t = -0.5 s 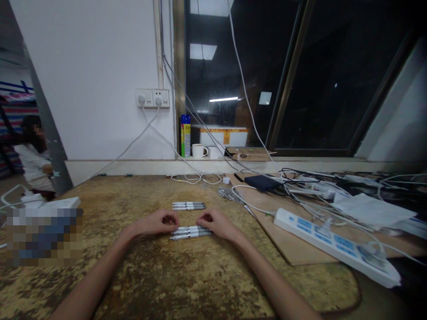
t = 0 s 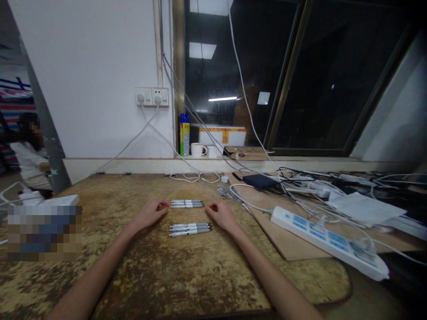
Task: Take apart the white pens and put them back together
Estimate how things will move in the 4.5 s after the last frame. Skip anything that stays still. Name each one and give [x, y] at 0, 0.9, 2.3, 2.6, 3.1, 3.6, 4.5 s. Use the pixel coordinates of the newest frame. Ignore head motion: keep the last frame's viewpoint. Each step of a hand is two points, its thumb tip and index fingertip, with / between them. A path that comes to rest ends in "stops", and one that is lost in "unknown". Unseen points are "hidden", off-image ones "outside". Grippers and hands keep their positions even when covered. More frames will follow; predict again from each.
left hand: [169, 208]/[170, 207] [171, 212]/[173, 211] [185, 210]/[187, 209] [185, 210]/[188, 210] [185, 209]/[184, 215] [186, 206]/[184, 217] [185, 208]/[188, 211]
right hand: [208, 208]/[207, 212] [208, 209]/[203, 209] [204, 210]/[201, 210] [207, 211]/[199, 208] [208, 211]/[202, 211] [207, 208]/[201, 205] [198, 210]/[195, 206]

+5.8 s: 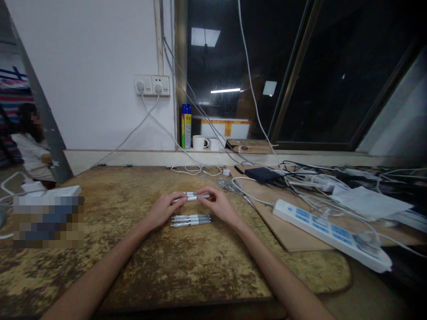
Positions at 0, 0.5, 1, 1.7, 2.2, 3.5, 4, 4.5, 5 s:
white pen with grey grip: [191, 198] [191, 199] [191, 199] [188, 195] [182, 194] [176, 189] stops
thin pen ink refill: hidden hidden hidden hidden [197, 191] [208, 183] stops
left hand: [187, 200]/[189, 204] [187, 198]/[183, 213] [186, 196]/[189, 209] [186, 196]/[188, 203] [184, 196]/[186, 193] [178, 190]/[179, 187] stops
right hand: [199, 199]/[197, 196] [201, 200]/[201, 197] [202, 200]/[202, 198] [205, 192]/[204, 187] [212, 185]/[210, 185] [219, 179]/[216, 188] [215, 183]/[213, 186] stops

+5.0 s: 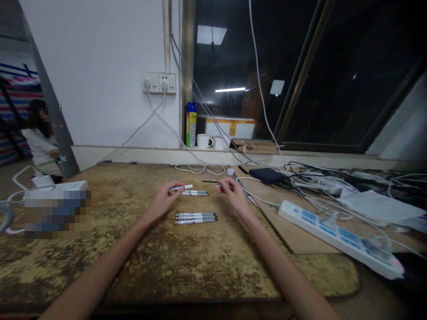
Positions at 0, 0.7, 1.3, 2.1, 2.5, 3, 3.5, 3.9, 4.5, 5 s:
thin pen ink refill: [212, 181] [213, 183] [213, 184] [214, 186] [214, 186] [214, 186] [206, 187] [203, 189] stops
right hand: [221, 181]/[219, 184] [222, 180]/[220, 187] [225, 178]/[222, 189] [227, 177]/[225, 191] [227, 177]/[225, 191] [227, 177]/[225, 190] [215, 185]/[213, 188] [210, 188]/[208, 190] [215, 185]/[210, 190] [218, 183]/[217, 181]

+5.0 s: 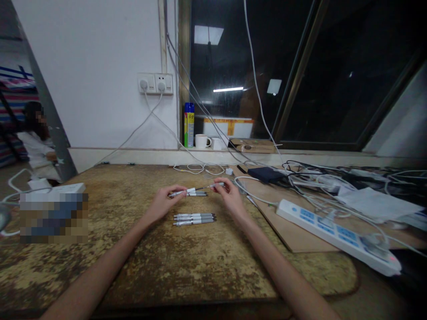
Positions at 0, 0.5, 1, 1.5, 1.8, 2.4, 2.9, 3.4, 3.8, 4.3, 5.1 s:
white pen with grey grip: [185, 192] [188, 193] [194, 194] [194, 195] [194, 196] [194, 196] [194, 195] [194, 195] [192, 195] [190, 194] [195, 204]
left hand: [186, 193]/[188, 191] [188, 193]/[190, 193] [190, 197]/[193, 196] [191, 197]/[194, 196] [191, 198]/[194, 196] [191, 197]/[194, 196] [192, 198]/[194, 196] [191, 197]/[194, 197] [190, 195]/[192, 198] [191, 195]/[192, 193] [198, 201]/[201, 205]
right hand: [215, 183]/[215, 182] [211, 186]/[212, 185] [204, 194]/[204, 192] [205, 192]/[203, 191] [207, 192]/[203, 194] [206, 191]/[202, 194] [207, 195]/[202, 192] [204, 194]/[201, 191] [203, 193]/[199, 193] [202, 197]/[197, 196] [202, 190]/[198, 191]

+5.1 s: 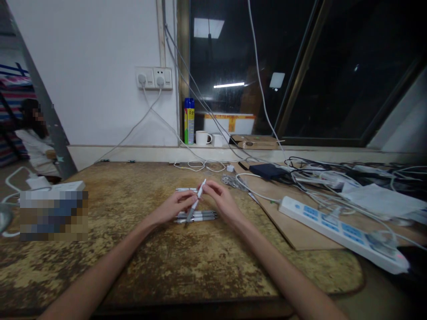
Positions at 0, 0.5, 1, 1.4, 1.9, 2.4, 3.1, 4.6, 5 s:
white pen with grey grip: [196, 201] [220, 191] [221, 190] [221, 190] [223, 188] [223, 188] [224, 188] [214, 187] [198, 194]
left hand: [199, 199]/[202, 202] [188, 190]/[193, 192] [188, 190]/[194, 194] [188, 190]/[193, 195] [188, 191]/[192, 195] [188, 191]/[193, 195] [189, 192]/[194, 196] [191, 191]/[194, 186] [195, 193]/[196, 192]
right hand: [203, 187]/[199, 189] [233, 170]/[228, 176] [233, 170]/[230, 175] [235, 169]/[230, 172] [238, 169]/[233, 171] [238, 170]/[234, 171] [239, 169]/[235, 171] [210, 185]/[207, 180] [200, 196]/[198, 194]

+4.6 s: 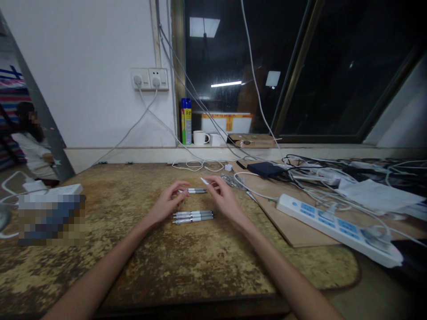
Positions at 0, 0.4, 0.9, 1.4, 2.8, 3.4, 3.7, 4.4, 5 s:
white pen with grey grip: [211, 187] [196, 195] [192, 190] [193, 205] [192, 210] stops
left hand: [188, 192]/[191, 186] [192, 194]/[194, 193] [179, 189]/[181, 189] [179, 209]/[181, 207] [174, 196]/[174, 193] [177, 197]/[179, 197] [187, 199]/[189, 195] [189, 197]/[190, 198] [187, 197]/[187, 205]
right hand: [207, 186]/[204, 180] [197, 196]/[195, 194] [208, 190]/[205, 190] [206, 204]/[203, 204] [211, 199]/[206, 193] [209, 192]/[206, 190] [204, 191]/[202, 190] [200, 199]/[200, 202] [201, 200]/[198, 201]

